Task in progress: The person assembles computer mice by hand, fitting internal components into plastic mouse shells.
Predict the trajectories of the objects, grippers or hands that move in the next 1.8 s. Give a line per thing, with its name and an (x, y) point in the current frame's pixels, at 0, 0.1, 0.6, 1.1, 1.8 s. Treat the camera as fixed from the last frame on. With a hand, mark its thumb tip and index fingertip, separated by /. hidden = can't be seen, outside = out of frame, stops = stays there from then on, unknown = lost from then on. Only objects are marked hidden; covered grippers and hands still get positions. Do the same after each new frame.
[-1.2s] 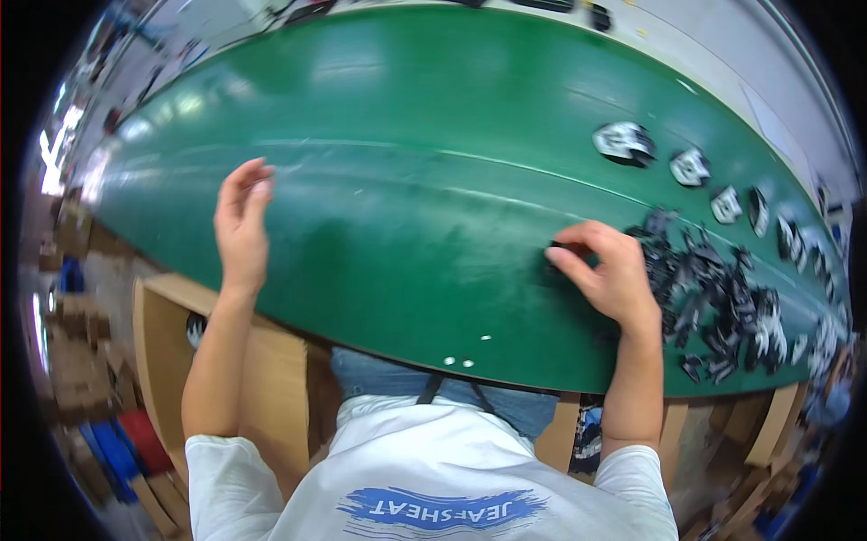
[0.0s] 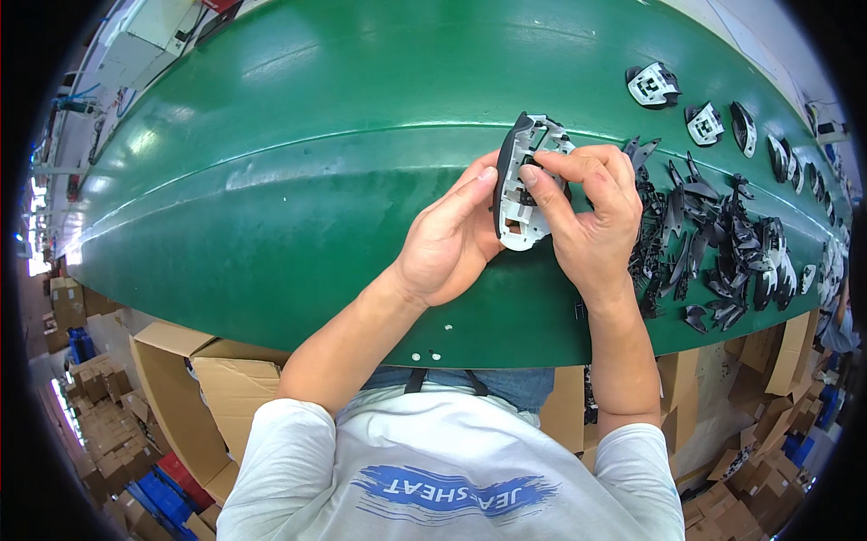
black and white mouse shell: (526, 181) (521, 181) (518, 181) (522, 187) (507, 175)
small black plastic insert: (527, 177) (522, 178) (521, 179) (516, 176) (508, 172)
left hand: (476, 163)/(523, 150) (473, 164)/(519, 148) (474, 173)/(511, 147) (485, 182)/(509, 150) (457, 168)/(500, 149)
right hand: (528, 177)/(544, 159) (528, 180)/(543, 159) (534, 188)/(545, 172) (538, 187)/(545, 178) (534, 191)/(553, 141)

